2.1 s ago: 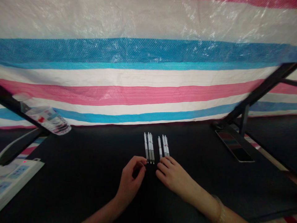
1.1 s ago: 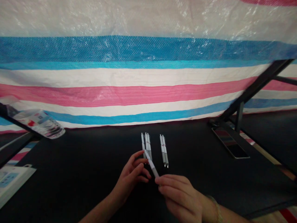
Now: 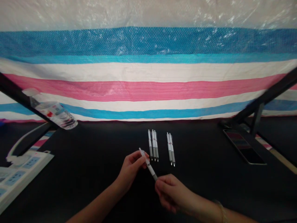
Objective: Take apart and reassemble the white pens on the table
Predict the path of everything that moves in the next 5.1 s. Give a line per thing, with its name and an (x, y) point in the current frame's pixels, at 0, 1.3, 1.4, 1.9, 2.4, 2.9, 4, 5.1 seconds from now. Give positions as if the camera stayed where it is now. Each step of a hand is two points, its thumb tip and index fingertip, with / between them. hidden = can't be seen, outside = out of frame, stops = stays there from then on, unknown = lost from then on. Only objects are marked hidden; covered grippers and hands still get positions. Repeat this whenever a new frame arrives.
white pen with grey grip: (150, 168) (151, 167) (151, 167) (150, 165) (149, 163) (149, 163) (142, 156) (148, 167)
left hand: (148, 156)/(148, 157) (146, 153)/(148, 153) (146, 152)/(148, 153) (145, 151)/(146, 151) (143, 150)/(144, 149) (143, 150)/(143, 149) (132, 142)/(133, 142) (142, 153)/(143, 154)
right hand: (153, 180)/(157, 194) (158, 177)/(157, 183) (158, 179)/(157, 181) (159, 175)/(157, 182) (159, 173)/(155, 182) (159, 175)/(157, 178) (158, 181)/(162, 181) (156, 180)/(161, 181)

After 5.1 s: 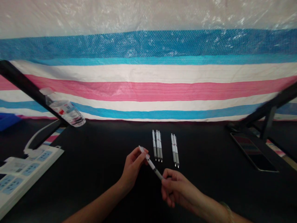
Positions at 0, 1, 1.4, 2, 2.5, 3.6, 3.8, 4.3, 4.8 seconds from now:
white pen with grey grip: (152, 166) (153, 166) (152, 164) (152, 163) (152, 162) (154, 163) (154, 162) (150, 161) (150, 161)
left hand: (147, 152)/(148, 154) (147, 153)/(149, 154) (145, 151)/(147, 152) (145, 151)/(147, 151) (145, 151)/(146, 151) (147, 151)/(150, 150) (151, 153)/(150, 142) (152, 153)/(147, 141) (151, 151)/(145, 137)
right hand: (160, 180)/(165, 181) (162, 172)/(159, 187) (163, 170)/(160, 183) (162, 173)/(163, 183) (162, 173)/(161, 180) (164, 169)/(164, 187) (164, 168)/(160, 184) (163, 171)/(157, 177) (162, 176)/(156, 178)

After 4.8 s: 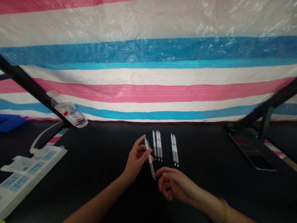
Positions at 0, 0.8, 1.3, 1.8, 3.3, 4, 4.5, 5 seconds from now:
white pen with grey grip: (150, 159) (150, 158) (151, 145) stops
white pen with grey grip: (173, 149) (173, 149) (173, 149) (173, 147) (169, 162) (155, 165) (154, 165) (151, 167)
left hand: (151, 150)/(145, 137) (151, 150)/(145, 137) (152, 138)/(151, 127) (152, 157)/(152, 146) (154, 158)/(154, 153) (147, 153)/(148, 157) (146, 152)/(147, 156) (145, 151)/(146, 156)
right hand: (162, 174)/(157, 176) (162, 175)/(157, 176) (162, 178)/(158, 180) (176, 169)/(166, 160) (186, 172)/(188, 175) (162, 176)/(162, 186) (160, 175)/(160, 183) (160, 173)/(163, 182)

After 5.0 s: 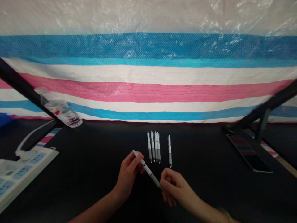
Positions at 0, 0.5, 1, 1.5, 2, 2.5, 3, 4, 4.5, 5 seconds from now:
white pen with grey grip: (148, 170) (150, 168) (150, 169) (150, 169) (150, 168) (150, 168) (149, 167) (144, 163) (145, 163) (151, 168)
left hand: (143, 153)/(143, 159) (143, 154)/(144, 158) (143, 154)/(143, 158) (142, 154)/(143, 158) (142, 153)/(143, 157) (142, 153)/(143, 158) (139, 152)/(140, 156) (131, 148)/(132, 151) (134, 149)/(134, 152) (147, 157)/(146, 161)
right hand: (158, 177)/(161, 186) (159, 174)/(158, 185) (158, 179)/(161, 183) (159, 174)/(161, 186) (159, 177)/(159, 183) (160, 174)/(157, 184) (159, 181)/(164, 182) (161, 182)/(164, 182) (161, 182)/(164, 182) (158, 178)/(163, 181)

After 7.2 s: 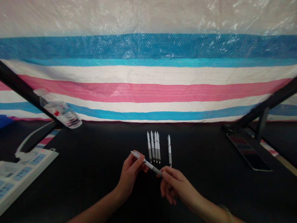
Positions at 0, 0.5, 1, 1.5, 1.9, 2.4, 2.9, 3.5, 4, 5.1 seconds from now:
white pen with grey grip: (150, 166) (151, 166) (152, 165) (151, 164) (149, 168) (148, 168) (148, 167) (147, 163) (147, 146) (147, 147)
white pen with grey grip: (169, 151) (169, 151) (169, 151) (169, 151) (169, 151) (169, 151) (169, 151) (169, 151) (169, 151) (173, 157)
left hand: (145, 155)/(144, 159) (146, 156)/(146, 160) (146, 158)/(146, 161) (147, 157)/(148, 151) (148, 156)/(144, 145) (150, 156)/(145, 144) (149, 155)/(145, 143) (148, 152)/(142, 139) (147, 140)/(146, 130) (142, 157)/(143, 151)
right hand: (161, 172)/(159, 180) (162, 169)/(163, 186) (164, 167)/(166, 185) (162, 170)/(157, 189) (160, 173)/(155, 186) (159, 177)/(156, 186) (159, 178)/(156, 187) (159, 178)/(156, 186) (160, 178)/(157, 184) (176, 161)/(172, 159)

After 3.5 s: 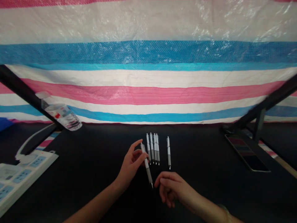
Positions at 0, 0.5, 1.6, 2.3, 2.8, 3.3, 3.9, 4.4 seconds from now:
white pen with grey grip: (147, 164) (146, 148) stops
white pen with grey grip: (169, 152) (169, 152) (172, 158) (155, 167) (155, 172) (151, 171) stops
left hand: (147, 153)/(142, 141) (147, 141)/(145, 132) (141, 159)/(142, 153) (144, 160)/(144, 162) (141, 165)/(140, 173) (136, 164)/(136, 171) stops
right hand: (158, 179)/(156, 188) (159, 179)/(156, 186) (174, 163)/(170, 160) (167, 164)/(162, 169) (164, 174)/(160, 171) (169, 170)/(165, 185) (171, 167)/(170, 187) (170, 169)/(169, 177)

